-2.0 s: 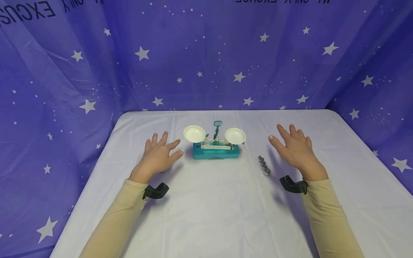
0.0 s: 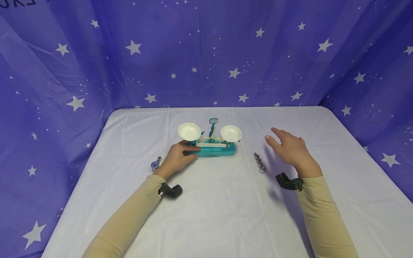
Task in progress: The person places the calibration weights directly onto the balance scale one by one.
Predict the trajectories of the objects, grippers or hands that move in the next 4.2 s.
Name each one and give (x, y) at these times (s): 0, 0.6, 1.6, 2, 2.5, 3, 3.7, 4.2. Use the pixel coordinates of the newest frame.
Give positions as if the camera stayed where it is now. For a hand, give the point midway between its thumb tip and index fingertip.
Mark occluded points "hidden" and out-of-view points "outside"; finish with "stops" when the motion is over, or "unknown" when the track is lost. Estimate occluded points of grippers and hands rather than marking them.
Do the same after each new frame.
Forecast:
right hand: (270, 132) (271, 133) (265, 165) stops

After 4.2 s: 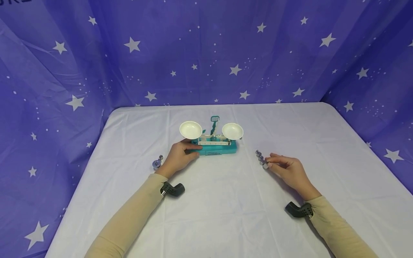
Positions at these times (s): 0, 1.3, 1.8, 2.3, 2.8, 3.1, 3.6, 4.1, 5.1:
large steel calibration weight: (265, 166) (265, 145) (254, 136) (238, 132) (234, 131) (234, 131) (235, 132) (234, 132) (229, 130)
right hand: (268, 163) (266, 141) (255, 133) (239, 126) (234, 127) (235, 127) (235, 128) (234, 129) (228, 127)

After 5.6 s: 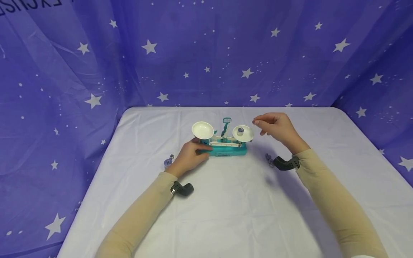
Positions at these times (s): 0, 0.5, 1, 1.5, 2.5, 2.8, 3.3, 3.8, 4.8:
medium steel calibration weight: (272, 164) (272, 164) (272, 164) (272, 164) (272, 164) (272, 164) (272, 164) (273, 160) (278, 143)
right hand: (254, 122) (282, 137) (293, 146) (292, 147) (273, 155) (273, 162) (274, 165) (275, 161) (279, 142)

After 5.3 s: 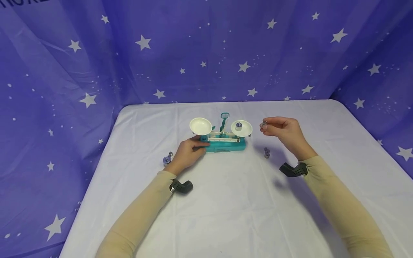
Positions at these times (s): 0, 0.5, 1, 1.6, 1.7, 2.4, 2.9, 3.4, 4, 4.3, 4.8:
medium steel calibration weight: (263, 127) (252, 122) (245, 127) (242, 128) (241, 128) (241, 126) stops
right hand: (262, 124) (252, 121) (245, 125) (242, 128) (242, 128) (242, 124) (250, 121) (279, 136) (276, 147) (271, 149) (269, 151)

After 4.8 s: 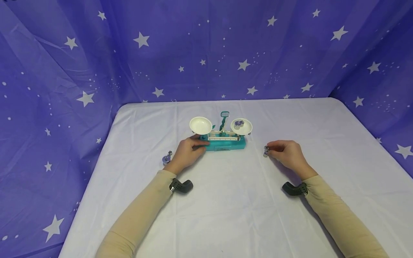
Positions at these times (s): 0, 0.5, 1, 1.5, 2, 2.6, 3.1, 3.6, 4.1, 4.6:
small steel calibration weight: (267, 149) (267, 149) (269, 145) (271, 137) (263, 125) (250, 122) (245, 124) stops
right hand: (269, 150) (268, 150) (270, 145) (272, 135) (264, 124) (250, 120) (246, 124) (244, 125) (243, 125) (266, 127)

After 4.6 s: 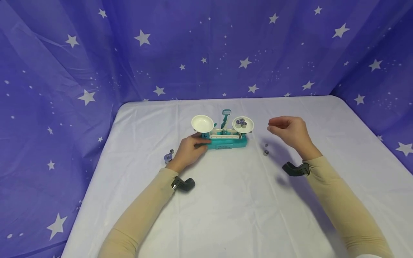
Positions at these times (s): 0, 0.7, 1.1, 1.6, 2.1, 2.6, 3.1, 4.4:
small steel calibration weight: (266, 153) (266, 153) (266, 152) (265, 150) (267, 140) (264, 128) (260, 119) (250, 118)
right hand: (268, 125) (270, 153) (267, 154) (267, 152) (268, 141) (264, 128) (260, 120) (250, 119)

